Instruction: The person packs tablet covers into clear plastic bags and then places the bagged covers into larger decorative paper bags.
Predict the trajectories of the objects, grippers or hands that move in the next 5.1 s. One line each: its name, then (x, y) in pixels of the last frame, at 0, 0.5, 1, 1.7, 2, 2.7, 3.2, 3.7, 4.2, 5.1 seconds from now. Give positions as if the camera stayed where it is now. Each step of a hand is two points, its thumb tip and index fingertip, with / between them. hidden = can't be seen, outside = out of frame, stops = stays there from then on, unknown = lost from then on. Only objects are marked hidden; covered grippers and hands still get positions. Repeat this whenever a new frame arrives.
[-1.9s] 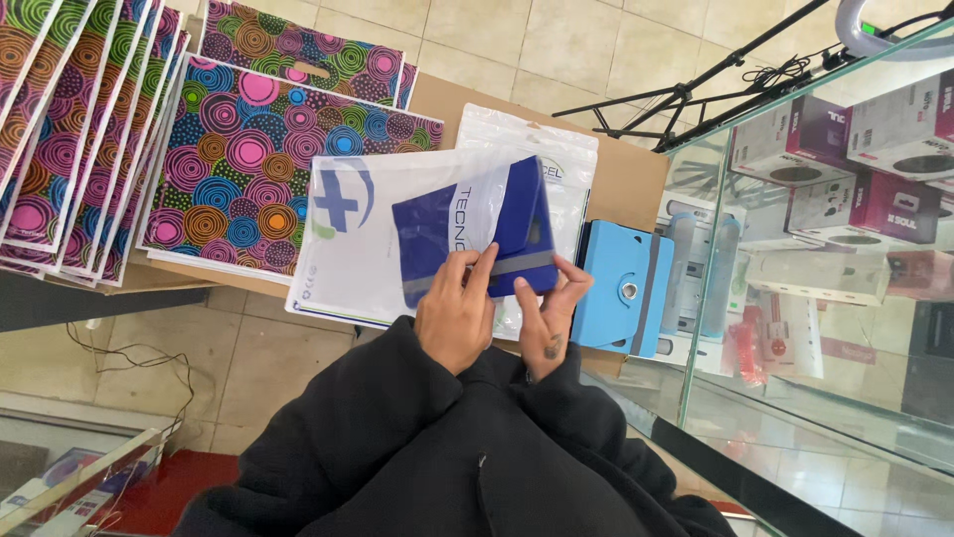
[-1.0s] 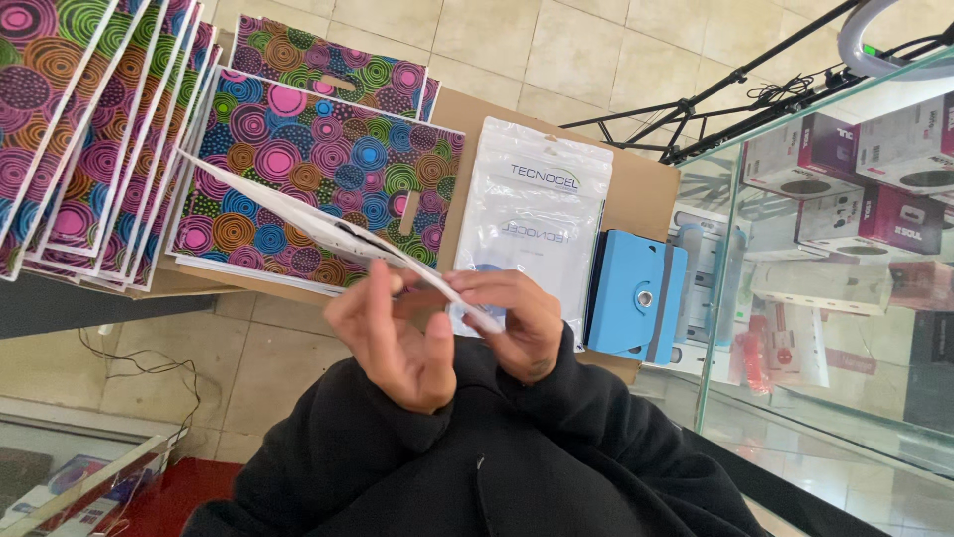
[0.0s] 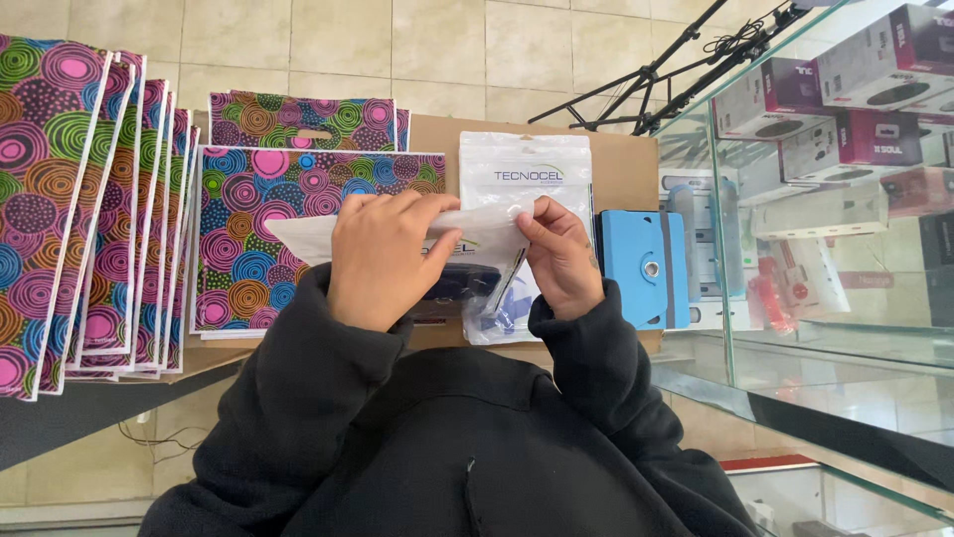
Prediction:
dark blue tablet cover: (465, 280) (475, 280) (489, 278) (473, 281) (472, 283) (447, 279) (431, 286) (410, 289) (396, 289) (409, 288)
clear Tecnocel plastic bag: (455, 246) (482, 246) (356, 251) (473, 262) (465, 264) (440, 264) (430, 269) (397, 281) (377, 279) (424, 275)
left hand: (458, 231)/(456, 206) (490, 231)/(486, 227) (504, 240)/(495, 236) (470, 243)/(460, 242) (463, 257)/(452, 241) (421, 253)/(416, 246) (429, 260)/(418, 252) (390, 266)/(372, 261) (350, 262)/(333, 268) (353, 274)/(344, 276)
right hand: (523, 215)/(524, 219) (523, 227)/(522, 227) (515, 240)/(519, 206) (505, 258)/(526, 171) (496, 243)/(485, 205) (466, 244)/(471, 241) (445, 256)/(454, 247) (412, 263)/(423, 255) (392, 266)/(393, 242) (531, 272)/(591, 118)

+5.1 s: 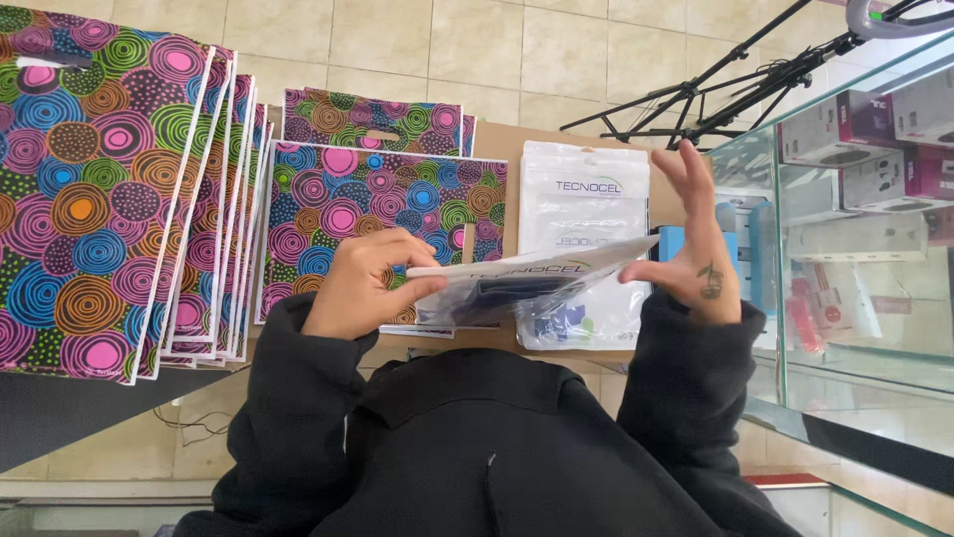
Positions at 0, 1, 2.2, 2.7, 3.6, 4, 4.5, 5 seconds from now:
dark blue tablet cover: (499, 295) (571, 266) (587, 244) (567, 217) (517, 235) hidden hidden hidden
clear Tecnocel plastic bag: (514, 283) (586, 217) (599, 204) (600, 186) (563, 188) (522, 161) hidden hidden
colorful circle-patterned bag: (382, 216) (382, 216) (391, 226) (415, 242) (450, 270) (476, 227) (474, 224) (424, 283)
left hand: (446, 279)/(437, 281) (480, 249)/(478, 229) (489, 296)/(488, 265) (527, 323)/(529, 276) (469, 188)/(450, 174) (419, 154)/(423, 120) (321, 182)/(301, 179) (270, 364)/(257, 357)
right hand: (618, 286)/(691, 140) (607, 264)/(586, 252) (618, 253)/(629, 223) (577, 240)/(602, 218) (506, 302)/(526, 263) (576, 256)/(618, 184) (623, 246)/(644, 193) (639, 156)/(671, 89)

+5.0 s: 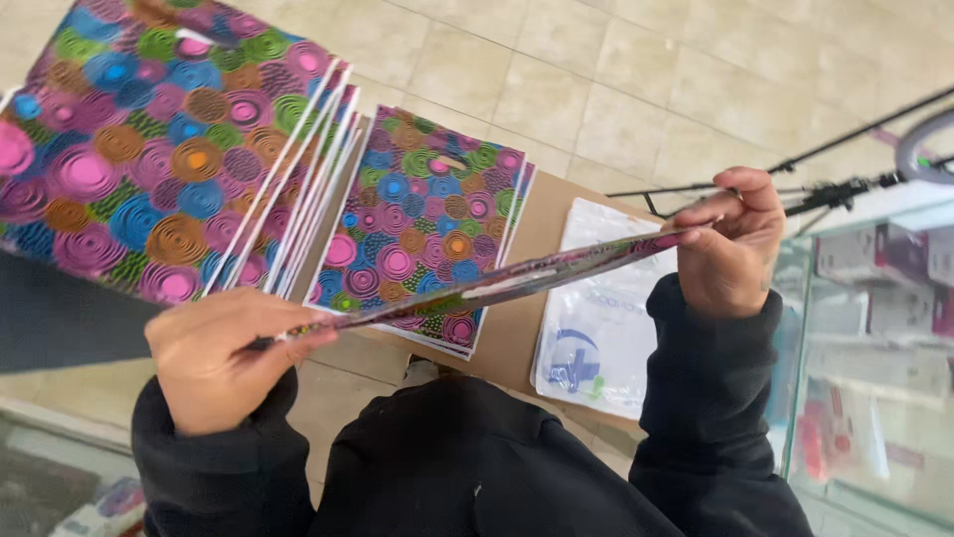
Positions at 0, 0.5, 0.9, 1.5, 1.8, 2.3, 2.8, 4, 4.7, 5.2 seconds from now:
colorful circle-patterned bag: (477, 291) (184, 397) (135, 110) (263, 202) (206, 178) stops
colorful circle-patterned bag: (420, 227) (420, 227) (420, 227) (420, 227) (420, 227) (420, 227) (432, 234) (470, 230) (431, 250) (392, 242)
left hand: (333, 325)/(323, 316) outside outside outside (195, 87)/(205, 54) (441, 374)/(447, 368) (467, 356)/(463, 350) (311, 316)/(339, 288) (442, 333)/(442, 298) (655, 395)/(633, 382)
right hand: (682, 232)/(721, 182) (361, 218)/(358, 178) outside (405, 100)/(426, 100) (439, 150)/(456, 156) (541, 322)/(539, 327) (575, 338)/(579, 339) (494, 317)/(487, 317) (451, 354)/(458, 338) (640, 458)/(644, 457)

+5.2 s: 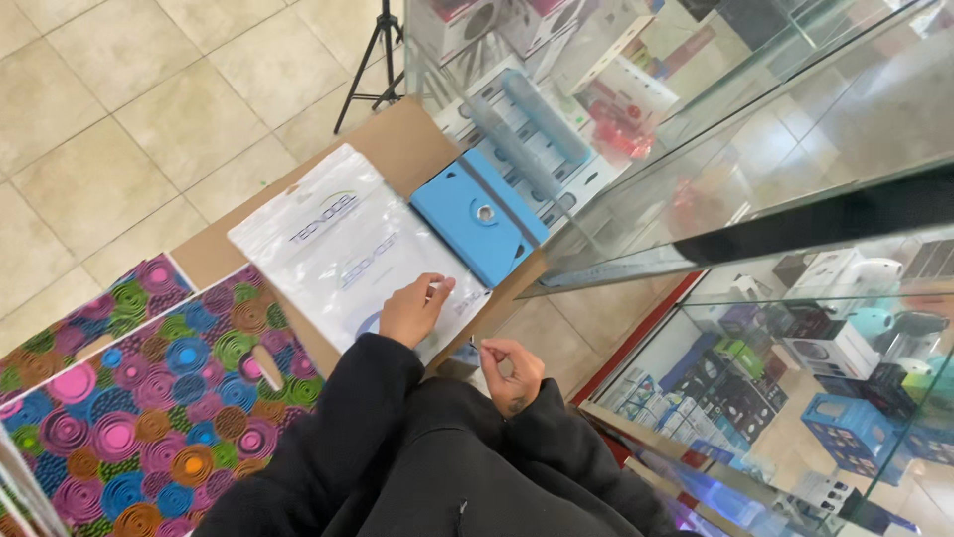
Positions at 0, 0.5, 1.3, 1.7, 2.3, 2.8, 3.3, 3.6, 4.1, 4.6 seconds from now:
light blue tablet cover: (480, 216) (477, 214) (404, 237) (439, 209) (447, 240) (420, 244) (409, 255) (422, 255) (393, 263) (350, 285)
clear Tecnocel plastic bag: (358, 268) (358, 268) (345, 291) (356, 296) (268, 347) (266, 346) (268, 353) (267, 360) (266, 369) (287, 375)
left hand: (454, 281)/(443, 282) (462, 234)/(448, 252) (453, 354)/(427, 326) (370, 395)/(367, 391) (349, 294)/(321, 279) (366, 316)/(362, 315) (379, 320)/(367, 339) (372, 320)/(369, 347) (372, 316)/(370, 333) (371, 315)/(363, 335)
right hand: (483, 346)/(482, 343) (553, 269)/(552, 266) (450, 255)/(432, 244) (477, 246)/(469, 240) (484, 279)/(477, 269) (460, 261)/(465, 240) (447, 256)/(445, 237) (460, 259)/(459, 240) (423, 278)/(449, 194) (404, 291)/(424, 246)

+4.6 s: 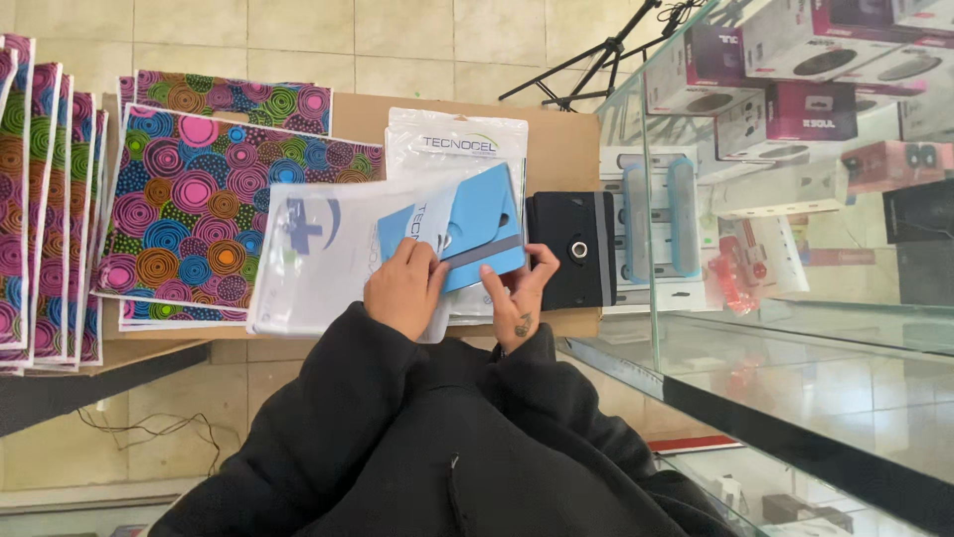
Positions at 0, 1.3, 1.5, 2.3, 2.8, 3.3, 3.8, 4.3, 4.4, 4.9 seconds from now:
light blue tablet cover: (455, 231) (339, 238) (333, 211) hidden hidden (466, 297) (470, 295) (473, 300) (474, 298) (457, 296)
clear Tecnocel plastic bag: (350, 257) (399, 237) (401, 230) (429, 247) (459, 249) (482, 269) (488, 266) (344, 264) (344, 265) (457, 273)
left hand: (448, 265)/(430, 275) (403, 265)/(394, 239) (370, 233)/(383, 194) (425, 255)/(413, 238) (465, 248)/(454, 239) (479, 254)/(464, 256) (489, 248)/(481, 245) (496, 245)/(486, 247) (494, 242)/(485, 246) (451, 257)/(440, 258)
right hand: (485, 268)/(528, 248) (424, 265)/(439, 262) (388, 328)/(421, 281) (446, 245)/(469, 221) (490, 246)/(524, 196) (507, 253)/(537, 197) (516, 247)/(533, 194) (509, 253)/(524, 202) (500, 260)/(512, 211) (506, 265)/(527, 197)

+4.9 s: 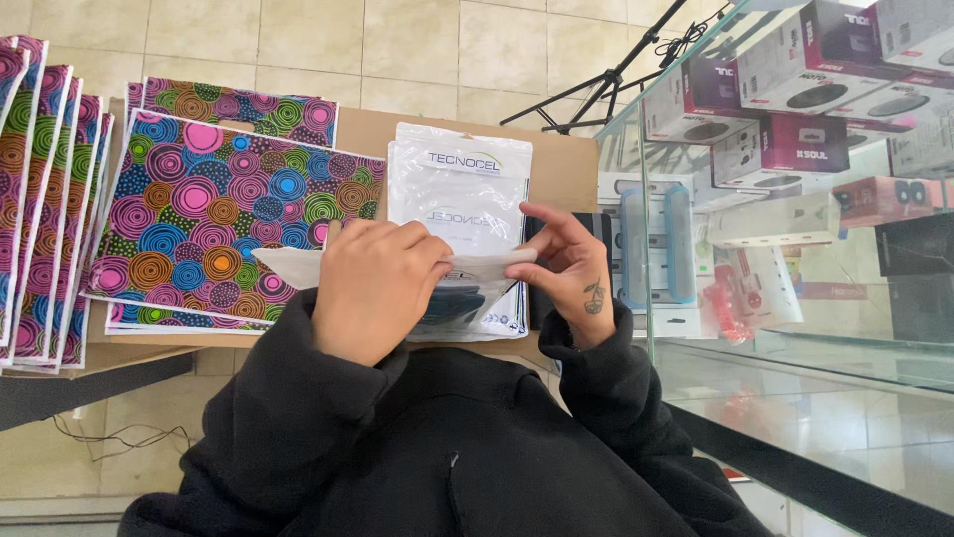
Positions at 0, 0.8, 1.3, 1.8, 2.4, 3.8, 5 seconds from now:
light blue tablet cover: (453, 303) (433, 306) (411, 314) (431, 314) (440, 306) (406, 323) (377, 331)
clear Tecnocel plastic bag: (455, 280) (429, 291) (406, 298) (421, 298) (434, 288) (401, 305) (359, 328)
left hand: (449, 263)/(438, 264) (400, 278)/(396, 280) (377, 294)/(374, 283) (401, 303)/(390, 282) (420, 280)/(415, 272) (386, 299)/(380, 293) (333, 319)/(323, 318)
right hand: (504, 274)/(527, 208) (456, 258)/(472, 260) (416, 281)/(434, 279) (439, 279)/(454, 274) (450, 265)/(458, 261) (412, 296)/(420, 288) (367, 314)/(366, 301)

